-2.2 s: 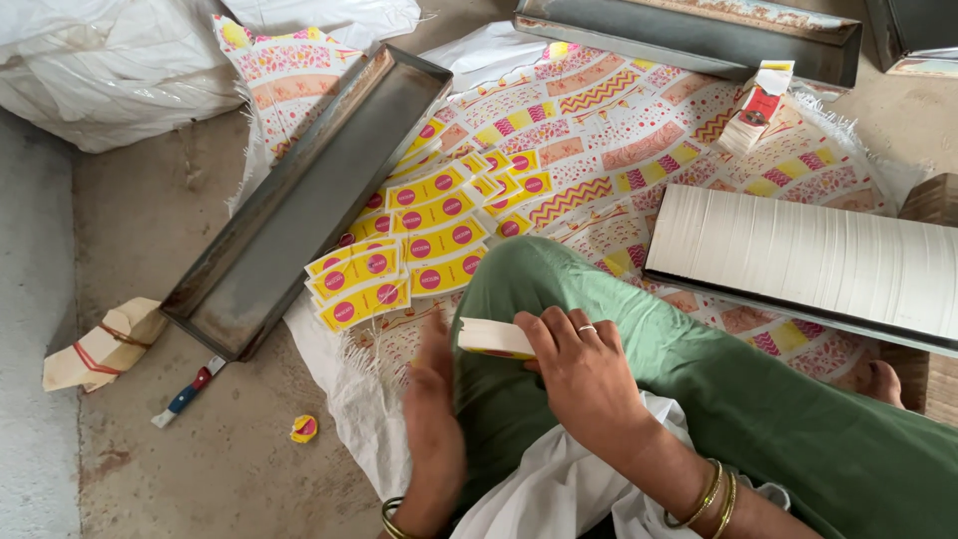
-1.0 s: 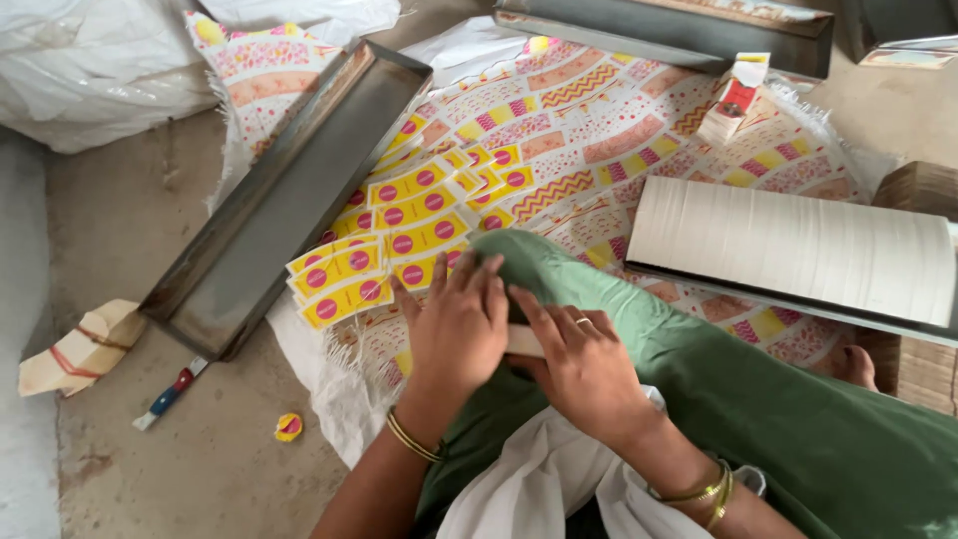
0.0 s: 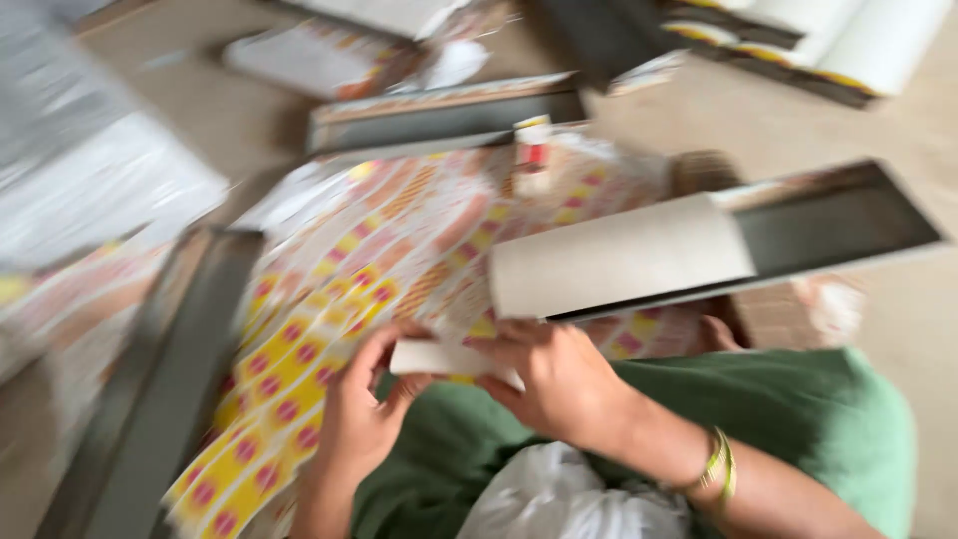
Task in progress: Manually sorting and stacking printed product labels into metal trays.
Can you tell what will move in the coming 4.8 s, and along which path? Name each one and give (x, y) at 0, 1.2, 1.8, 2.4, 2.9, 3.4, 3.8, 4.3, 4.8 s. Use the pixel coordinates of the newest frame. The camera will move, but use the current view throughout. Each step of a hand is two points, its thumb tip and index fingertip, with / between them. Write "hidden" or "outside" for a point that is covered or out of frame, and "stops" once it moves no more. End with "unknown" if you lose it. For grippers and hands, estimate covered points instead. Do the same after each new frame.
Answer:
stack of yellow and pink labels: (457, 359) (714, 230) (715, 227) hidden hidden hidden hidden hidden hidden
left hand: (432, 372)/(421, 336) (722, 275)/(716, 219) (734, 266)/(729, 208) (444, 307)/(424, 275) (244, 488)/(196, 432) (224, 467)/(174, 433) (223, 506)/(200, 458) (234, 340)/(217, 343) (266, 333)/(245, 332)
right hand: (494, 378)/(487, 343) (709, 224)/(729, 216) (727, 214)/(715, 211) unknown

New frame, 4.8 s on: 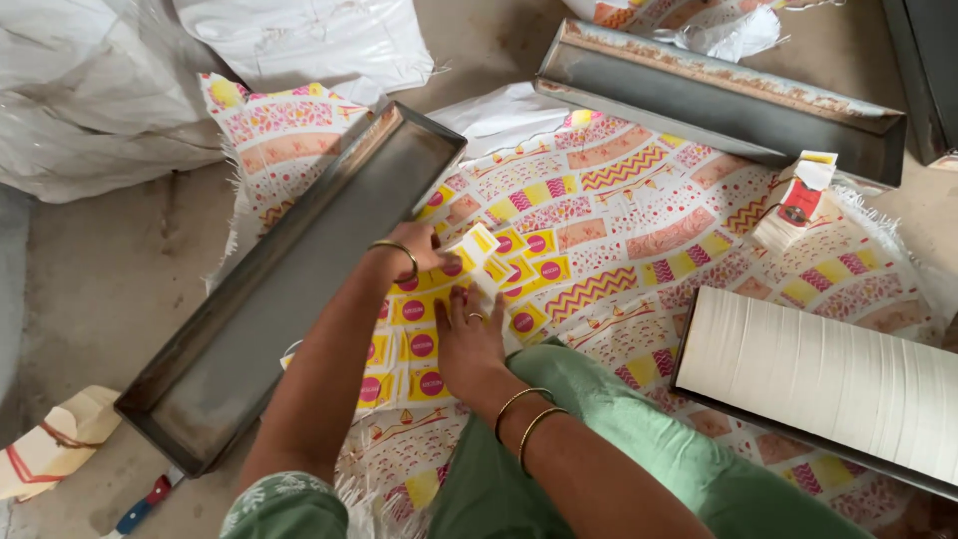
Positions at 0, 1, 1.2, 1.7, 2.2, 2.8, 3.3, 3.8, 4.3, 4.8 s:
stack of yellow and pink labels: (443, 258) (453, 213) (434, 245) outside outside (580, 527) (614, 524) (582, 530) (568, 530) (741, 479)
left hand: (459, 259)/(434, 245) (452, 229)/(441, 200) (433, 242)/(447, 227) outside/(492, 461) outside/(475, 480) outside/(488, 482) (602, 456)/(565, 402) (534, 447)/(530, 398) outside/(507, 448) (708, 481)/(699, 415)
right hand: (452, 347)/(444, 300) (450, 344)/(440, 301) (450, 331)/(434, 304) outside/(593, 510) outside/(583, 504) outside/(585, 497) outside/(712, 487) outside/(595, 491) outside/(588, 505) (765, 523)/(771, 469)

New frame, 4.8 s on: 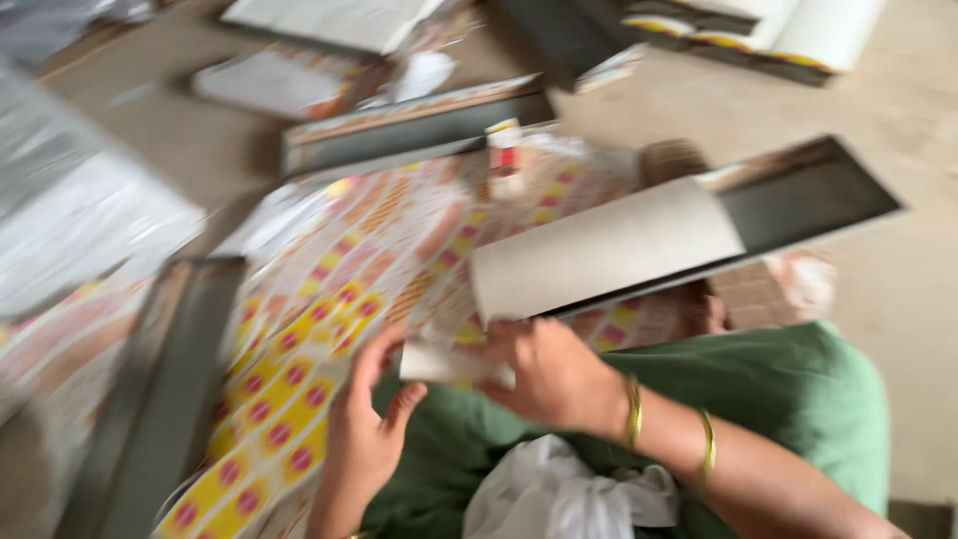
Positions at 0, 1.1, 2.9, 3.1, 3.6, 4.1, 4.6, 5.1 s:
stack of yellow and pink labels: (457, 365) (726, 211) hidden hidden hidden hidden hidden hidden
stack of yellow and pink labels: (296, 440) (296, 440) (296, 440) (296, 440) (296, 440) (275, 410) (288, 418) (284, 416)
left hand: (426, 380)/(403, 342) (752, 270)/(731, 201) (354, 430)/(325, 410) (356, 426)/(324, 400) (366, 424)/(319, 402) (302, 425)/(274, 406) (368, 424)/(305, 397) (365, 413)/(296, 392)
right hand: (495, 384)/(479, 348) (737, 189)/(753, 183) (611, 310)/(605, 298) (429, 359)/(416, 336) (341, 354)/(373, 374) (339, 321)/(335, 352) (361, 311)/(368, 355) (350, 322)/(359, 360)

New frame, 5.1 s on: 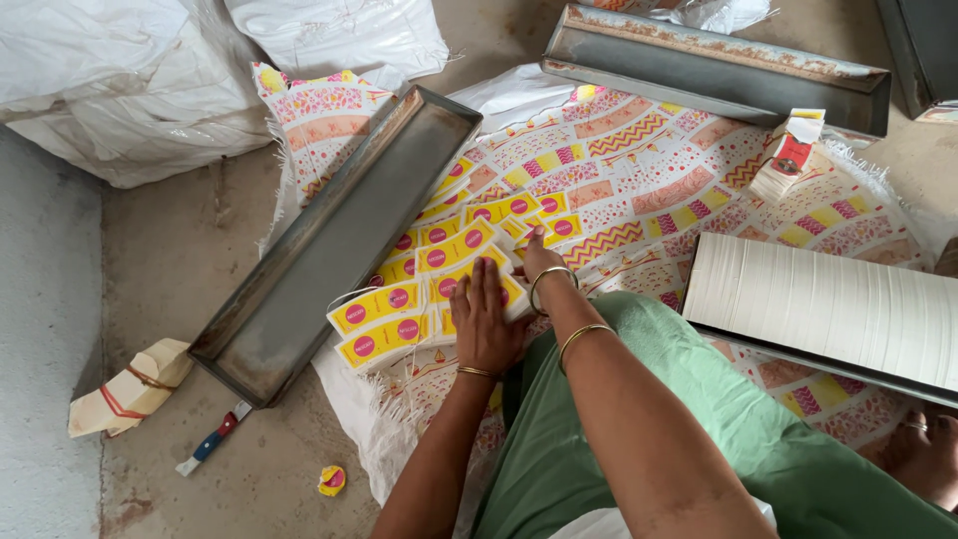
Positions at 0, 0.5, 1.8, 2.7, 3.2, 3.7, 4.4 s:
stack of yellow and pink labels: hidden hidden (502, 225) (711, 464) (608, 403) (655, 444) (648, 445)
stack of yellow and pink labels: (467, 277) (475, 276) (490, 308) stops
left hand: (532, 314)/(488, 262) (492, 297)/(470, 261) (404, 301)/(391, 275) (658, 477)/(675, 393) (559, 366)/(553, 374) (630, 418)/(600, 377) (636, 416)/(603, 380)
right hand: (541, 223)/(523, 261) (555, 212)/(523, 246) (514, 199)/(533, 199) (711, 372)/(687, 366) (659, 369)/(672, 323) (740, 416)/(744, 396) (700, 448)/(709, 424)

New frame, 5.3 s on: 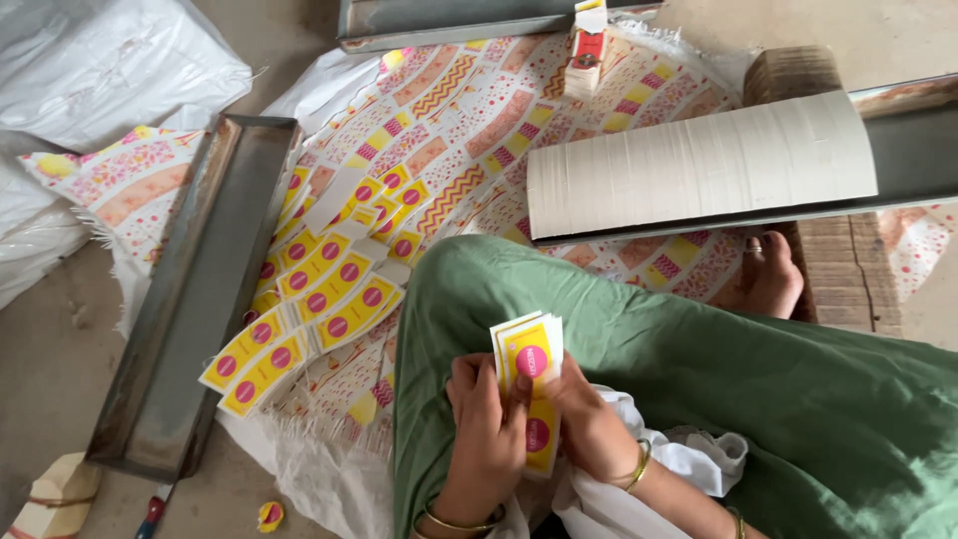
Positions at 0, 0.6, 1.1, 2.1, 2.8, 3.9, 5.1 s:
stack of yellow and pink labels: (531, 395) (426, 349) (438, 362) (450, 365) (439, 368) (447, 361) (925, 126)
long metal tray with a row of labels: (763, 160) (763, 160) (763, 160) (763, 160) (763, 160) (763, 160) (788, 166)
left hand: (521, 384)/(513, 362) (374, 414)/(338, 348) (347, 412)/(347, 347) (428, 321)/(407, 294) (340, 407)/(343, 353) (394, 345)/(376, 279) (704, 251)/(697, 243)
right hand: (560, 362)/(524, 352) (450, 362)/(427, 319) (477, 364)/(447, 331) (505, 347)/(469, 290) (470, 378)/(446, 336) (476, 365)/(468, 326) (938, 118)/(947, 119)

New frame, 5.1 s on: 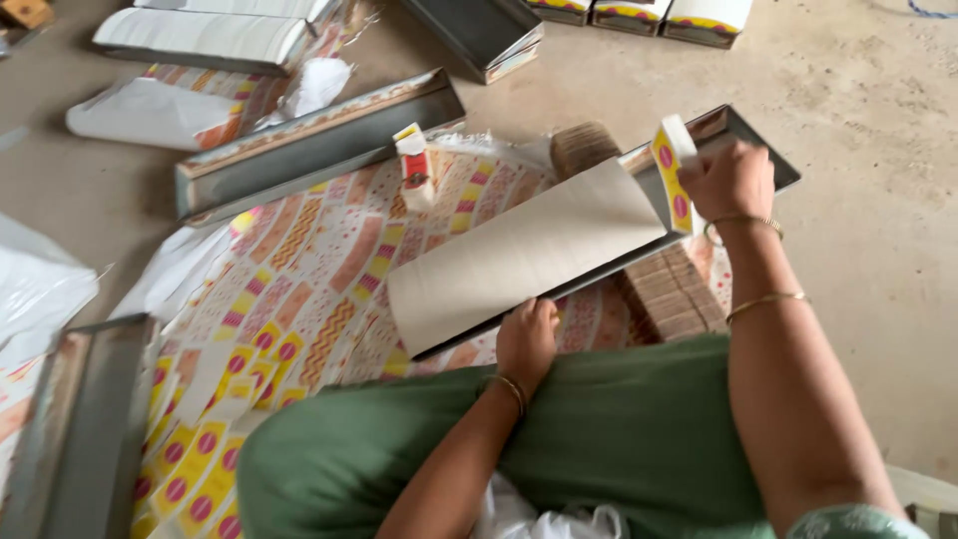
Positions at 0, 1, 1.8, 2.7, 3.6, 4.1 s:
stack of yellow and pink labels: (678, 175) (655, 197) (578, 256) (565, 253) (569, 252) hidden
long metal tray with a row of labels: (591, 235) (591, 239) (498, 278) (486, 292) stops
left hand: (560, 321)/(553, 314) (414, 349)/(404, 342) (305, 361)/(313, 356) (578, 294)/(557, 244) (586, 296)/(565, 240) (580, 412)/(571, 414)
right hand: (683, 169)/(691, 166) (655, 193)/(674, 186) (570, 252)/(590, 246) (562, 242)/(566, 242) (569, 241)/(568, 228) (555, 248)/(559, 245)

